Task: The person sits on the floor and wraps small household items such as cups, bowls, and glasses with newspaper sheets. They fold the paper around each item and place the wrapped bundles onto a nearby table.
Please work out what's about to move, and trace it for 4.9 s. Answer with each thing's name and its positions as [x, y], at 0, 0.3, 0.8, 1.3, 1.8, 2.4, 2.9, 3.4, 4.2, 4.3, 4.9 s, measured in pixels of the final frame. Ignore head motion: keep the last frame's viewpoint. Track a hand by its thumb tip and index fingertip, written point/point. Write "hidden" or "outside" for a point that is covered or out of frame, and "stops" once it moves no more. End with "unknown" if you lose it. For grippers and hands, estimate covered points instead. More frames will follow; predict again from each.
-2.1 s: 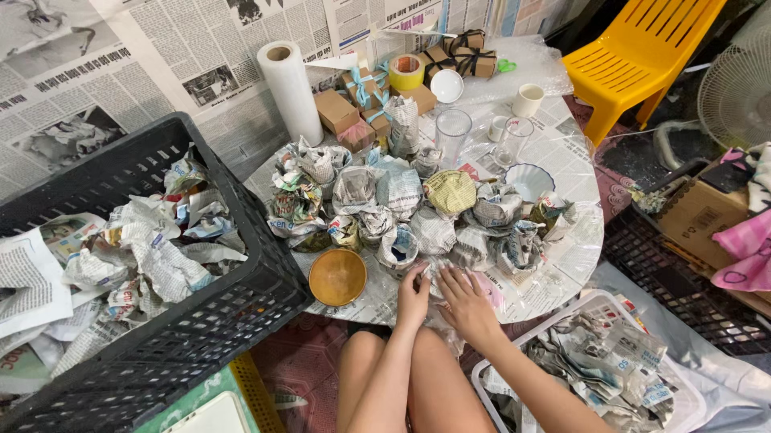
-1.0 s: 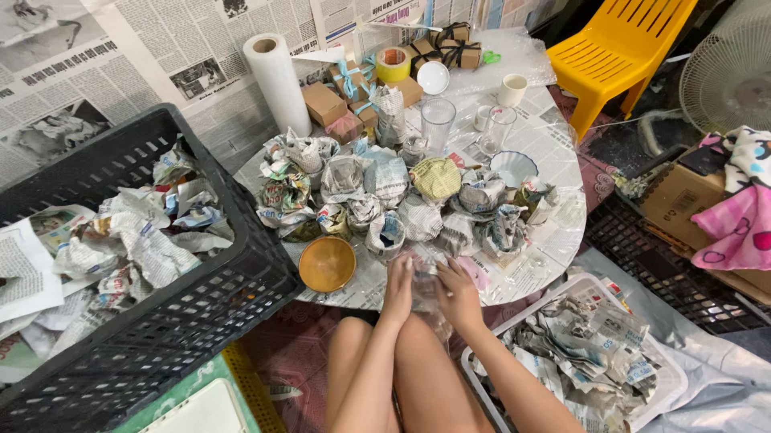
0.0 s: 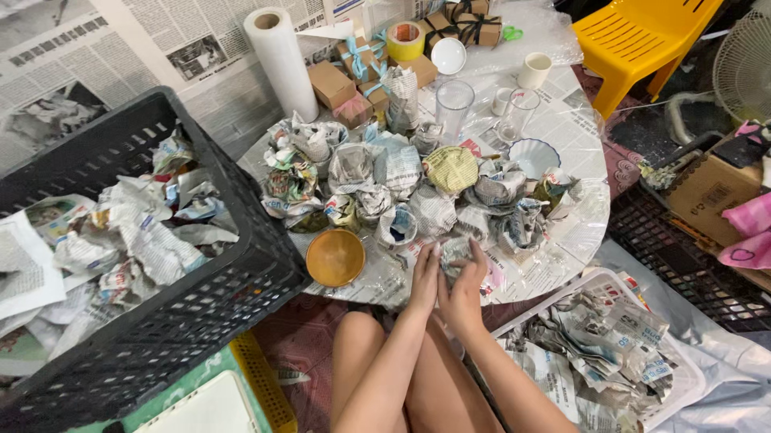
small newspaper-wrapped bundle: [454, 259] [445, 257] [439, 259] [439, 260] [442, 256] [443, 262] [440, 260] [439, 262] [510, 154] [505, 119] [471, 132]
left hand: [434, 252]/[443, 244] [438, 253]/[442, 243] [430, 262]/[421, 251] [425, 256]/[423, 260] [434, 257]/[427, 250] [434, 260]/[432, 246] [436, 257]/[435, 241] [439, 261]/[429, 241] [468, 209]/[463, 179] [474, 184]/[468, 154] [468, 189]/[461, 159]
right hand: [441, 272]/[456, 261] [441, 279]/[448, 258] [435, 280]/[443, 270] [438, 281]/[443, 266] [445, 282]/[445, 262] [453, 270]/[449, 259] [448, 261]/[449, 249] [439, 294]/[434, 248] [504, 159]/[514, 137] [496, 126]/[507, 104] [463, 149]/[465, 123]

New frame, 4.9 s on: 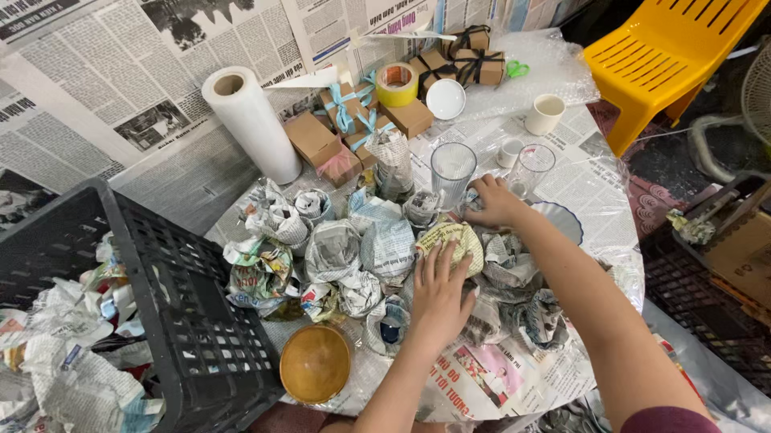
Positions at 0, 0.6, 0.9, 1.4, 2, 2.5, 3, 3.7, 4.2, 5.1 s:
small newspaper-wrapped bundle: [477, 200] [477, 209] [489, 211] stops
tiny white cup: [510, 154] [510, 154] [498, 155] [502, 147] [503, 147] [454, 367] stops
left hand: [475, 291]/[466, 254] [476, 295]/[468, 256] [477, 294]/[468, 255] [477, 291]/[466, 253] [468, 308]/[466, 278] [429, 372]/[430, 356] [431, 379]/[423, 355] outside outside outside
right hand: [468, 218]/[470, 187] [472, 213]/[471, 190] [493, 172]/[490, 162] [485, 159]/[490, 156] [524, 175]/[529, 157] [453, 403]/[459, 395] [515, 420]/[516, 398] outside outside outside

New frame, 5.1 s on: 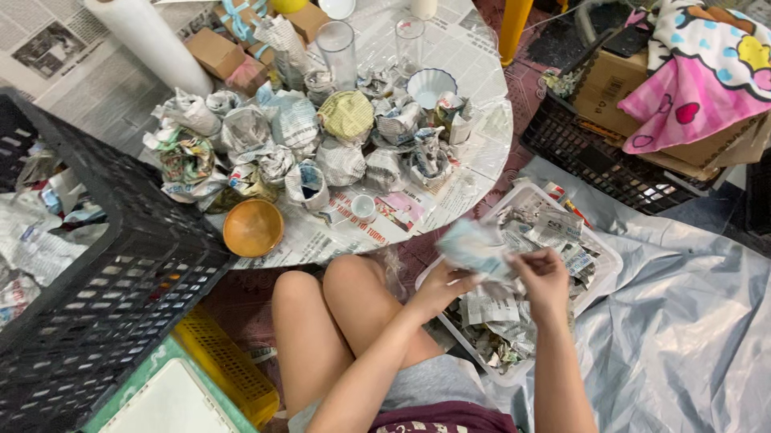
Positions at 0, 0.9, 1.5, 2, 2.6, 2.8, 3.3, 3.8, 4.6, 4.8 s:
newspaper sheet with blue panel and red headline: [477, 253] [427, 257] [425, 266] [398, 268] [350, 305] [326, 310] [321, 349] [324, 318] [291, 284] [292, 278]
left hand: [475, 281]/[471, 259] [417, 256]/[420, 254] [400, 263]/[417, 259] [354, 292]/[349, 280] [296, 344]/[281, 343] [260, 326]/[259, 315] [277, 347]/[254, 355] [371, 311]/[330, 270] [344, 277]/[306, 242] [344, 272]/[311, 240]
right hand: [513, 259]/[522, 259] [539, 273]/[546, 272] [482, 271]/[499, 259] [445, 268]/[439, 262] [397, 272]/[394, 271] [389, 289]/[394, 281] [378, 297]/[379, 281] [369, 255]/[373, 238] [410, 55]/[415, 26] [405, 54]/[412, 44]

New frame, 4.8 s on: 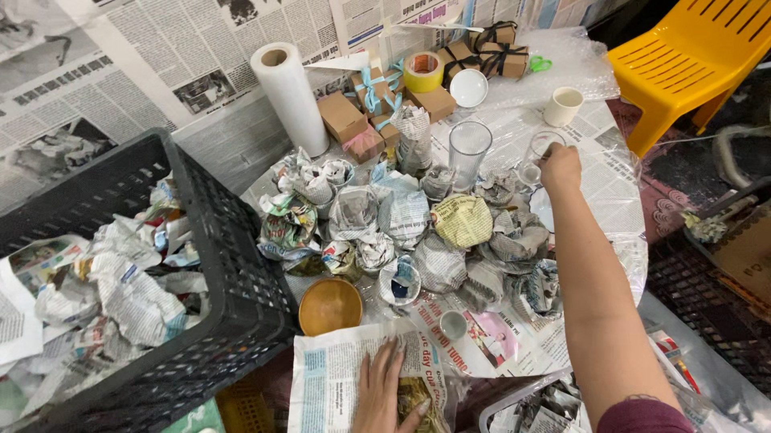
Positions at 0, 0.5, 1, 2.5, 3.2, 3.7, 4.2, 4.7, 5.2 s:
clear glass with thin red rim: [540, 159] [581, 153] outside outside hidden hidden hidden hidden hidden
newspaper sheet with blue panel and red headline: [365, 382] [384, 405] [378, 432] outside outside outside outside outside outside
left hand: [424, 399]/[397, 348] [438, 408]/[416, 357] outside/[436, 396] outside outside outside outside outside outside
right hand: [535, 161]/[546, 154] [582, 171]/[599, 166] outside outside/[383, 422] outside outside outside outside outside

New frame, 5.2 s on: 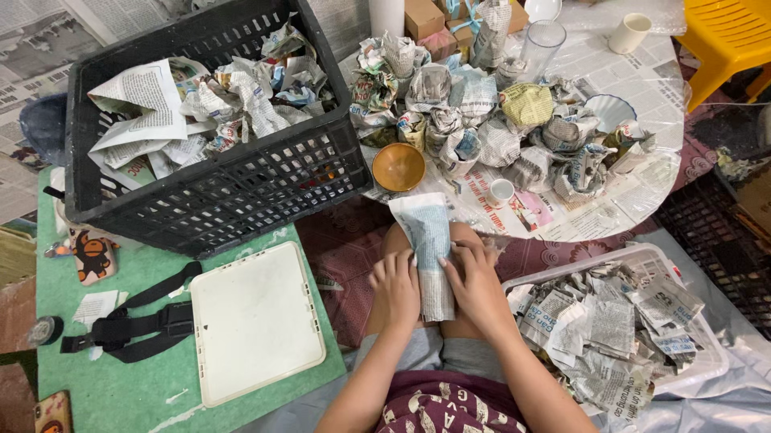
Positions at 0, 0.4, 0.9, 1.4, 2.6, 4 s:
newspaper sheet with blue panel and red headline: [429, 254] [434, 244] [491, 245] [526, 266] [484, 255] [487, 262]
left hand: [416, 263]/[406, 251] [413, 256]/[418, 244] [449, 240]/[462, 237] [429, 257]/[444, 256] [477, 280]/[471, 236] [489, 272]/[489, 259]
right hand: [445, 266]/[456, 250] [435, 269]/[461, 234] [445, 272]/[469, 230] [483, 247]/[505, 227] [455, 273]/[473, 247] [449, 272]/[470, 247]

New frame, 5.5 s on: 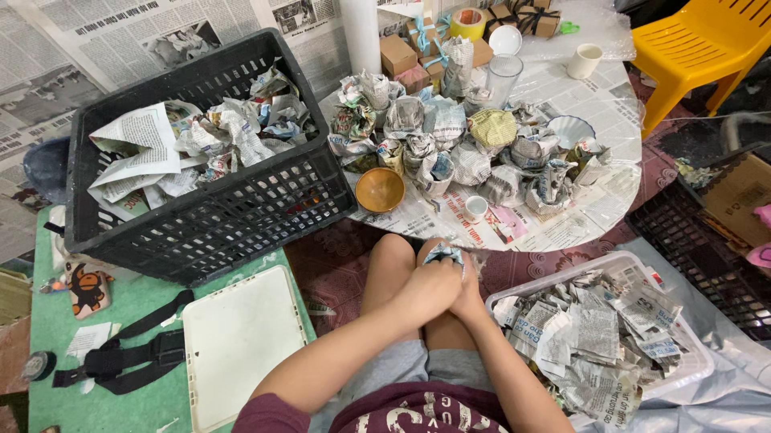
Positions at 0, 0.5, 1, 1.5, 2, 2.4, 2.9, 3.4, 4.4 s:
newspaper sheet with blue panel and red headline: [445, 259] [447, 261] [445, 261] [446, 264] [448, 265] [444, 272] [463, 267] [469, 258] [516, 213]
left hand: [453, 282]/[450, 278] [449, 280]/[450, 281] [445, 271]/[448, 269] [444, 288]/[444, 283] [463, 291]/[456, 290] [442, 265]/[441, 232] [413, 241]/[416, 228] [434, 238]/[450, 230] [479, 202]/[486, 199]
right hand: [431, 284]/[448, 258] [427, 283]/[444, 253] [427, 283]/[443, 250] [427, 283]/[445, 251] [435, 282]/[452, 256] [427, 289]/[445, 256] [437, 276]/[452, 254] [443, 265]/[465, 231] [492, 222]/[510, 196]

